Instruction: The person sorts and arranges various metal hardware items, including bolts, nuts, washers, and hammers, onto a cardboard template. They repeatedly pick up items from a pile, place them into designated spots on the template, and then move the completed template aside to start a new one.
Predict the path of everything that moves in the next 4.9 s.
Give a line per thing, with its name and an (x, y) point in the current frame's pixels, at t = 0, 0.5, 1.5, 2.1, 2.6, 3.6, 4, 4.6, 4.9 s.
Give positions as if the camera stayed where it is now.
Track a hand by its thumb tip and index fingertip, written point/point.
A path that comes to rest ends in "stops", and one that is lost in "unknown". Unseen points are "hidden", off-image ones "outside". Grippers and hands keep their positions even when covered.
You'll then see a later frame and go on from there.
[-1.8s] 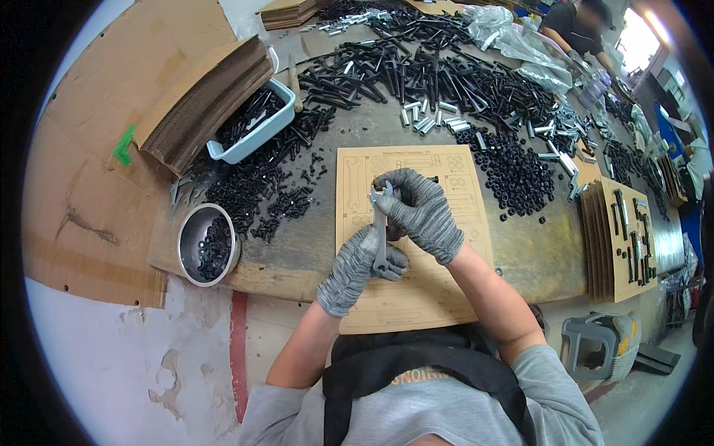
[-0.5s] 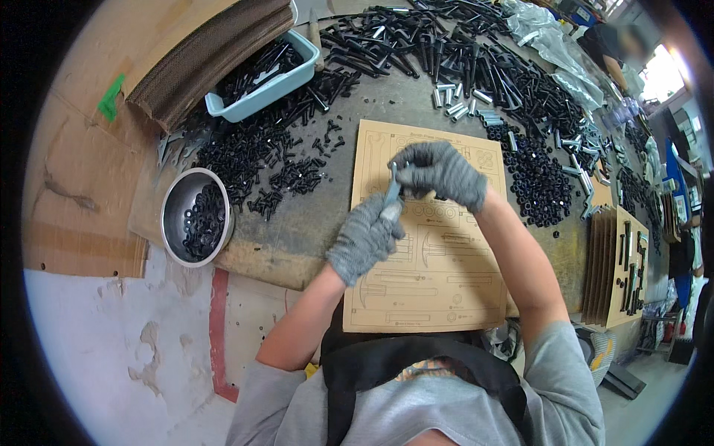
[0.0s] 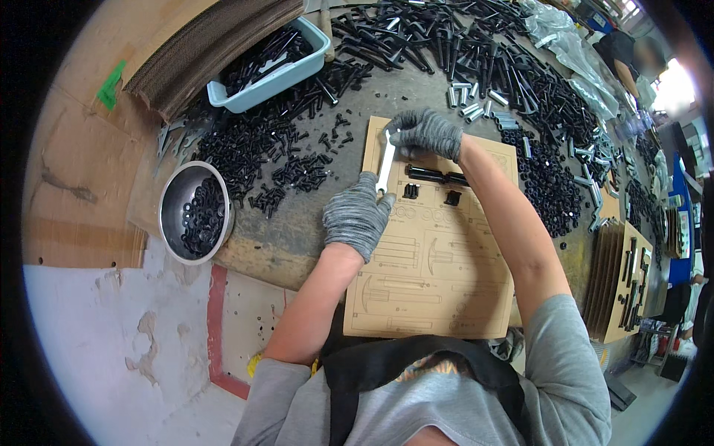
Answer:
pair of black bolts: hidden hidden hidden hidden (455, 295) (489, 203) (494, 206) stops
long black bolt: hidden hidden hidden hidden (466, 274) (466, 274) (461, 275) (500, 230) (492, 229)
long black bolt: hidden hidden hidden hidden (449, 276) (434, 286) stops
left hand: (390, 199)/(370, 185) (392, 193)/(371, 190) (299, 122)/(288, 112) (306, 182)/(311, 161) (428, 296)/(434, 281) (477, 207)/(481, 194) (459, 191)/(464, 184) (469, 229)/(469, 214) (468, 226)/(465, 214)
right hand: (389, 138)/(386, 136) (388, 146)/(391, 127) (442, 162)/(439, 150) (468, 233)/(465, 209) (471, 299)/(471, 287) (501, 216)/(507, 205) (470, 259)/(466, 246) (507, 234)/(508, 224) (503, 235)/(506, 222)

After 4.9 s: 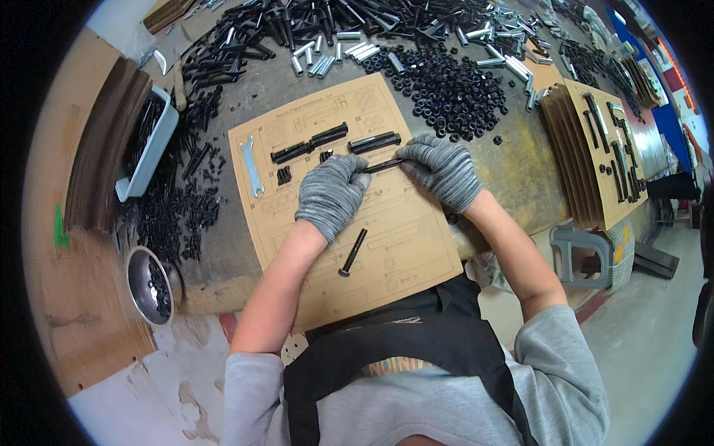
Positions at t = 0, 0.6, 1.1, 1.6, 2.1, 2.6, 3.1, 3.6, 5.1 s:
long black bolt: (353, 252) (343, 297) stops
silver metal sleeve: hidden hidden hidden hidden (360, 173) (364, 200) stops
left hand: (364, 176)/(359, 165) (316, 299)/(313, 285) (324, 304)/(317, 279) (305, 68)/(286, 73) (360, 171)/(343, 170) (346, 199)/(337, 190) (244, 180)/(244, 187) (245, 184)/(245, 190) (347, 214)/(348, 181)
right hand: (409, 164)/(405, 150) (365, 297)/(357, 287) (364, 280)/(356, 258) (426, 167)/(428, 162) (427, 160)/(428, 155) (430, 160)/(432, 155) (352, 52)/(353, 51) (370, 23)/(375, 12) (373, 119)/(353, 116)

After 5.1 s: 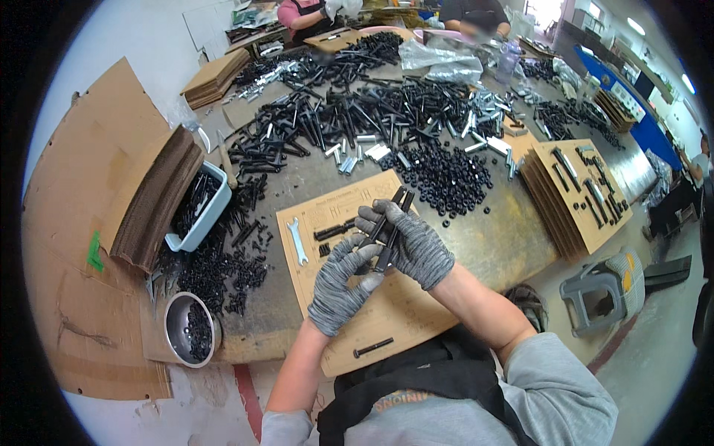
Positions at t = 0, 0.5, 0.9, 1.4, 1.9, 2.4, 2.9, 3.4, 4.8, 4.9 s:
black T-handle pin: (383, 221) (385, 289) (380, 285) (380, 285) (380, 285) (384, 279) (390, 279) stops
black T-handle pin: (395, 232) (471, 252) (434, 270) (353, 321) (352, 330) stops
left hand: (376, 275)/(376, 250) (359, 286)/(364, 299) (352, 288)/(341, 269) (330, 338)/(334, 325) (342, 355)/(329, 332) (368, 304)/(359, 283) (218, 309)/(215, 298) (195, 315)/(192, 313) (315, 213)/(315, 202) (314, 214)/(316, 203)
right hand: (392, 205)/(377, 204) (473, 220)/(459, 224) (436, 245)/(426, 239) (376, 319)/(367, 307) (382, 326)/(376, 315) (416, 272)/(415, 263) (453, 236)/(450, 230) (460, 235)/(457, 231) (334, 221)/(332, 218) (334, 223)/(333, 220)

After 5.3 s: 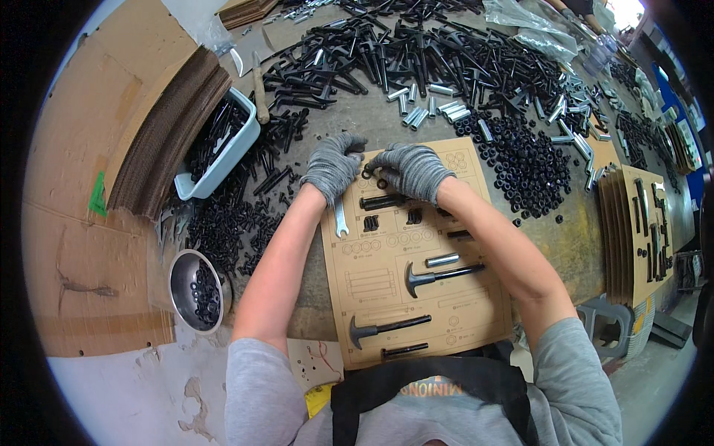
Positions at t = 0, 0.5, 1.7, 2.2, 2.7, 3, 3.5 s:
set of black washers: hidden hidden hidden hidden hidden (199, 272) (416, 226)
left hand: (359, 157)/(361, 142) (350, 162)/(359, 153) (366, 181)/(361, 171) (299, 199)/(298, 186) (211, 277)/(209, 273) (199, 272)/(200, 269) (411, 224)/(411, 221)
right hand: (382, 173)/(377, 169) (381, 177)/(376, 169) (376, 176)/(379, 171) (424, 147)/(419, 144) (439, 188)/(432, 185) (468, 195)/(460, 192) (446, 218)/(439, 214)

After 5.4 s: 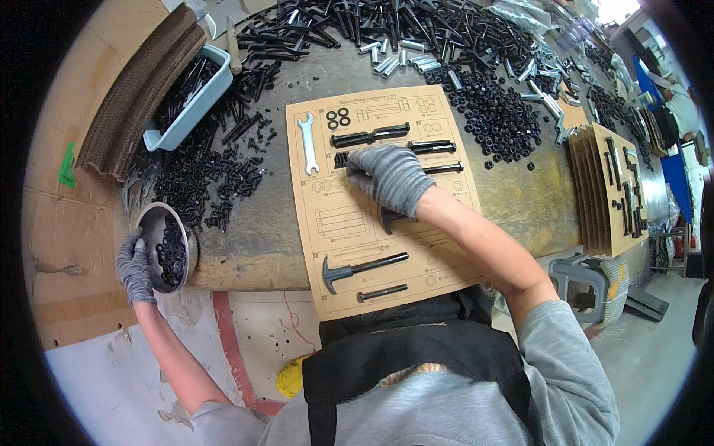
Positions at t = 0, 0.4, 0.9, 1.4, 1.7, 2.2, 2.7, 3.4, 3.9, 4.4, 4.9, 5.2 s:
set of black washers: (351, 176) (385, 175) (380, 173) (387, 173) stops
pair of black nuts: hidden hidden hidden hidden hidden hidden (503, 161) (531, 168) (492, 133) (433, 105) stops
left hand: (141, 240)/(137, 231) (303, 206)/(303, 187) (363, 195)/(361, 178) (370, 195)/(369, 177) (367, 194)/(366, 176) (364, 197)/(362, 179) (467, 168)/(468, 157) (484, 161)/(479, 153) (413, 103)/(407, 95) (416, 119)/(415, 101) (419, 121)/(415, 103) (409, 109)/(406, 95)
right hand: (362, 175)/(364, 166) (408, 186)/(406, 172) (390, 196)/(382, 175) (403, 192)/(398, 173) (420, 182)/(416, 167) (415, 186)/(412, 167) (509, 170)/(510, 160) (528, 174)/(533, 170) (490, 137)/(489, 133) (433, 111)/(436, 105) (433, 116)/(432, 104) (480, 131)/(484, 109)

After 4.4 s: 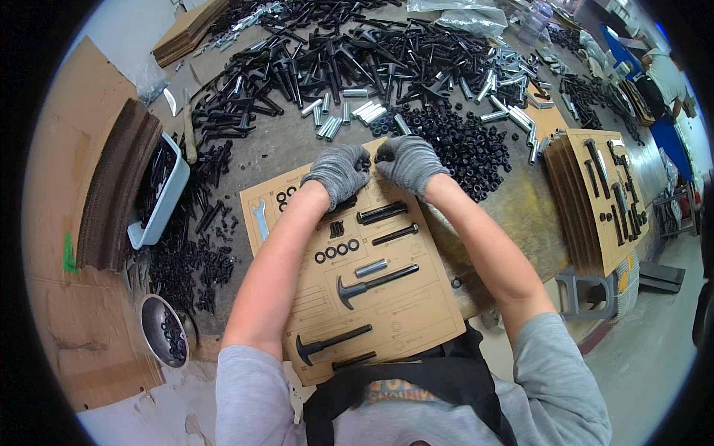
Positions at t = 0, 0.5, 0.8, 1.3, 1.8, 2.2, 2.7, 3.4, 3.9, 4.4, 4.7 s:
pair of black nuts: hidden hidden hidden hidden (495, 217) (496, 216) (497, 230) (490, 229) (376, 187) (382, 188) (382, 188)
left hand: (366, 177)/(363, 156) (369, 178)/(363, 158) (354, 171)/(349, 154) (443, 222)/(440, 206) (309, 269)/(311, 257) (237, 307)/(235, 299) (242, 309)/(239, 302) (247, 309)/(245, 303) (252, 313)/(251, 307) (249, 312)/(246, 306) (249, 309)/(246, 303)
right hand: (382, 164)/(386, 155) (383, 170)/(380, 156) (433, 177)/(433, 151) (494, 236)/(488, 215) (500, 223)/(506, 205) (504, 220)/(501, 209) (502, 239)/(501, 232) (492, 237)/(491, 228) (386, 191)/(383, 182) (487, 175)/(482, 165) (508, 192)/(509, 184)

